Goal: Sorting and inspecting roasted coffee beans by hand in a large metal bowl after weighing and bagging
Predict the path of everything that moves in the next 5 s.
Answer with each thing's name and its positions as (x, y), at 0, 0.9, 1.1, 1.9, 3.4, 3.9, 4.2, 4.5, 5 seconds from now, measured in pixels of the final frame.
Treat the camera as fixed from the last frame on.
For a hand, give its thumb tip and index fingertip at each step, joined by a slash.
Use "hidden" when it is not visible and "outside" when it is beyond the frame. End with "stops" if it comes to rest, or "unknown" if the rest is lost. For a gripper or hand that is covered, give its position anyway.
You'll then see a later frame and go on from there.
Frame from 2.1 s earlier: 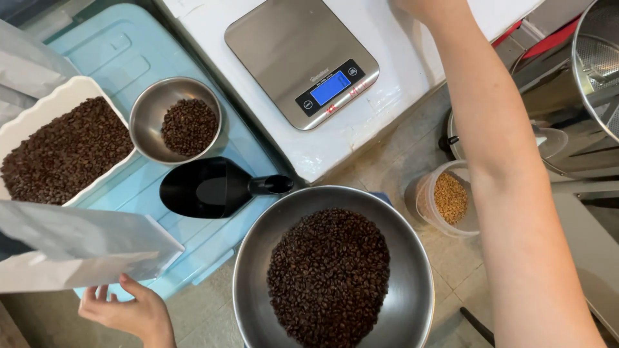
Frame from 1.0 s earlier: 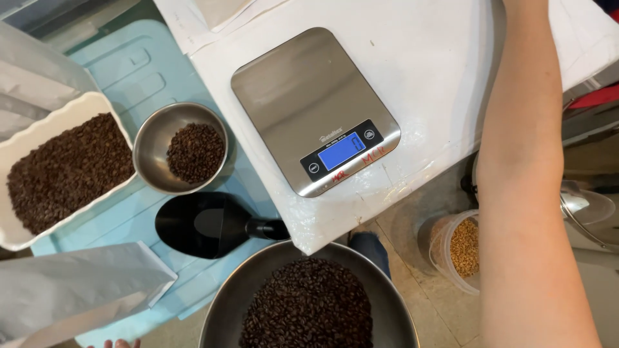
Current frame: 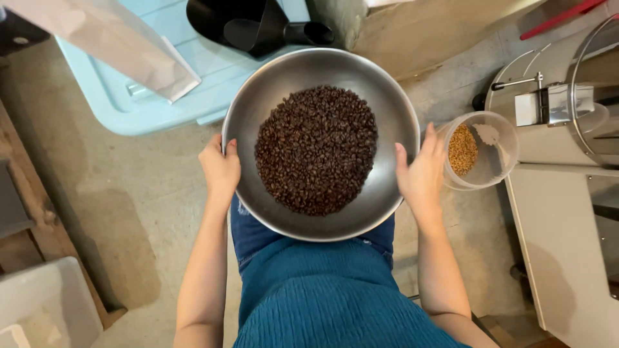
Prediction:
large metal bowl of coffee beans: (321, 145) (298, 117) stops
left hand: (232, 140)/(231, 145) (205, 139)/(213, 143) (203, 139)/(211, 143) (240, 132)/(241, 121) (267, 87)/(261, 108) (246, 89)/(266, 90) (265, 93)/(260, 106) (250, 88)/(264, 95) (229, 95)/(247, 90)
right hand: (398, 143)/(422, 125) (380, 122)/(384, 124) (381, 124)/(384, 125) (300, 120)/(300, 120) (329, 95)/(332, 101) (304, 105)/(300, 103) (289, 108)/(308, 102) (282, 133)/(281, 130) (323, 83)/(313, 74)

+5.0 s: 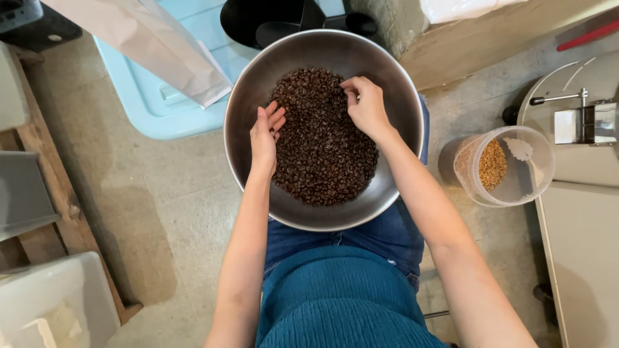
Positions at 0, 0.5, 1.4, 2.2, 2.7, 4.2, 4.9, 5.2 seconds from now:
left hand: (260, 109)/(276, 104) (258, 110)/(271, 105) (271, 120)/(275, 113) (269, 124)/(275, 114) (269, 131)/(277, 115) (277, 128)/(271, 115) (271, 127)/(271, 115) (272, 124)/(275, 114)
right hand: (350, 96)/(340, 87) (306, 115)/(304, 105) (346, 180)/(327, 168) (363, 118)/(353, 112) (363, 116)/(354, 108) (337, 112)/(332, 105) (333, 105)/(332, 108) (333, 103)/(330, 110)

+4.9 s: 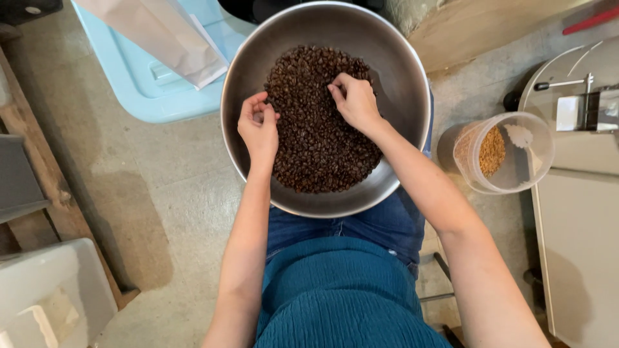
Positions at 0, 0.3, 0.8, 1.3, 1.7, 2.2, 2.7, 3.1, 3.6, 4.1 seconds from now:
black plastic funnel scoop: (259, 8) (259, 8) (259, 8) outside outside outside outside outside outside outside
left hand: (268, 109)/(268, 97) (269, 107)/(272, 95) (270, 100)/(277, 91) (252, 89)/(253, 80) (251, 90)/(249, 82) (252, 89)/(248, 83) outside outside (228, 34)/(248, 45) (274, 96)/(274, 70)
right hand: (334, 88)/(332, 91) (334, 85)/(331, 93) outside (318, 8)/outside outside outside outside outside (537, 7)/outside (386, 132)/(398, 128)

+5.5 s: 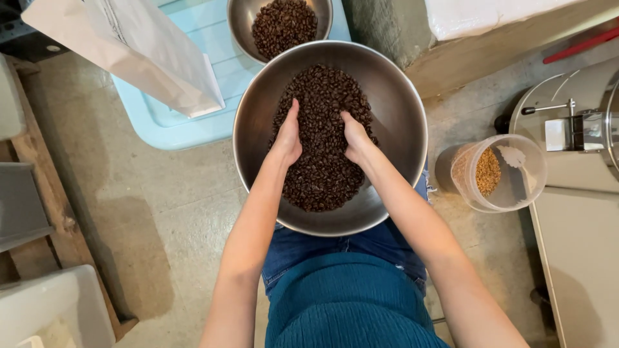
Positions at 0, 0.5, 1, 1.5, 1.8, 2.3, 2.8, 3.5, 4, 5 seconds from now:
left hand: (302, 87)/(300, 101) (293, 92)/(294, 103) (284, 86)/(299, 92) (296, 120)/(284, 126) (280, 109)/(270, 111) (269, 120)/(270, 114) (261, 125)/(265, 117) (302, 116)/(306, 121) (309, 87)/(292, 92) (287, 113)/(275, 122)
right hand: (341, 110)/(342, 114) (337, 105)/(339, 107) (338, 110)/(344, 100) (311, 128)/(316, 118) (341, 96)/(334, 90) (320, 95)/(316, 86) (334, 94)/(335, 92) (326, 130)/(321, 119) (362, 141)/(352, 148) (366, 102)/(374, 108)

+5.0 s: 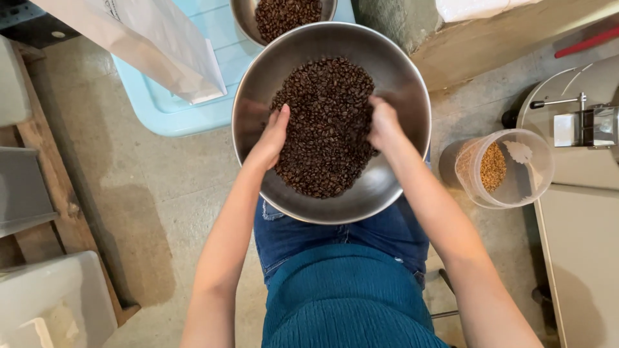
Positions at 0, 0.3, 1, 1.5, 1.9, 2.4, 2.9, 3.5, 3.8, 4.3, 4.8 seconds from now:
left hand: (288, 101)/(277, 112) (303, 96)/(296, 110) (299, 94)/(296, 108) (278, 103)/(289, 111) (278, 100)/(291, 109) (276, 103)/(291, 110) (270, 102)/(287, 108) (267, 104)/(284, 106) (266, 104)/(279, 105) (270, 106)/(282, 107) (285, 128)/(284, 115)
right hand: (368, 92)/(377, 100) (339, 105)/(346, 107) (324, 124)/(335, 112) (357, 106)/(361, 96) (350, 115)/(350, 104) (353, 119)/(346, 108) (353, 120)/(347, 114) (346, 122)/(339, 115) (340, 122)/(333, 117) (326, 134)/(324, 133) outside

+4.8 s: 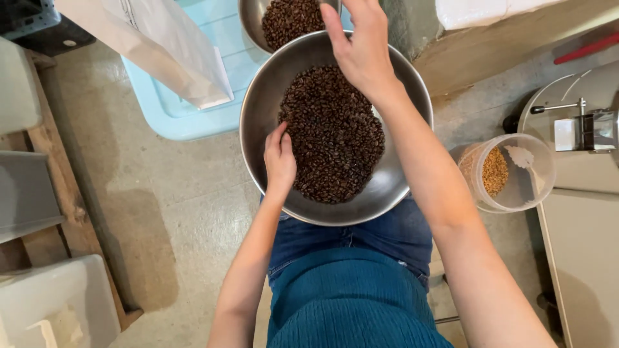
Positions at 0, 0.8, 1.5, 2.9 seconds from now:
left hand: (286, 138)/(285, 125) (293, 91)/(281, 102) (320, 87)/(310, 101) (291, 115)/(313, 121)
right hand: (325, 10)/outside (397, 105)/(402, 95) (342, 87)/(338, 100) (330, 154)/(322, 139)

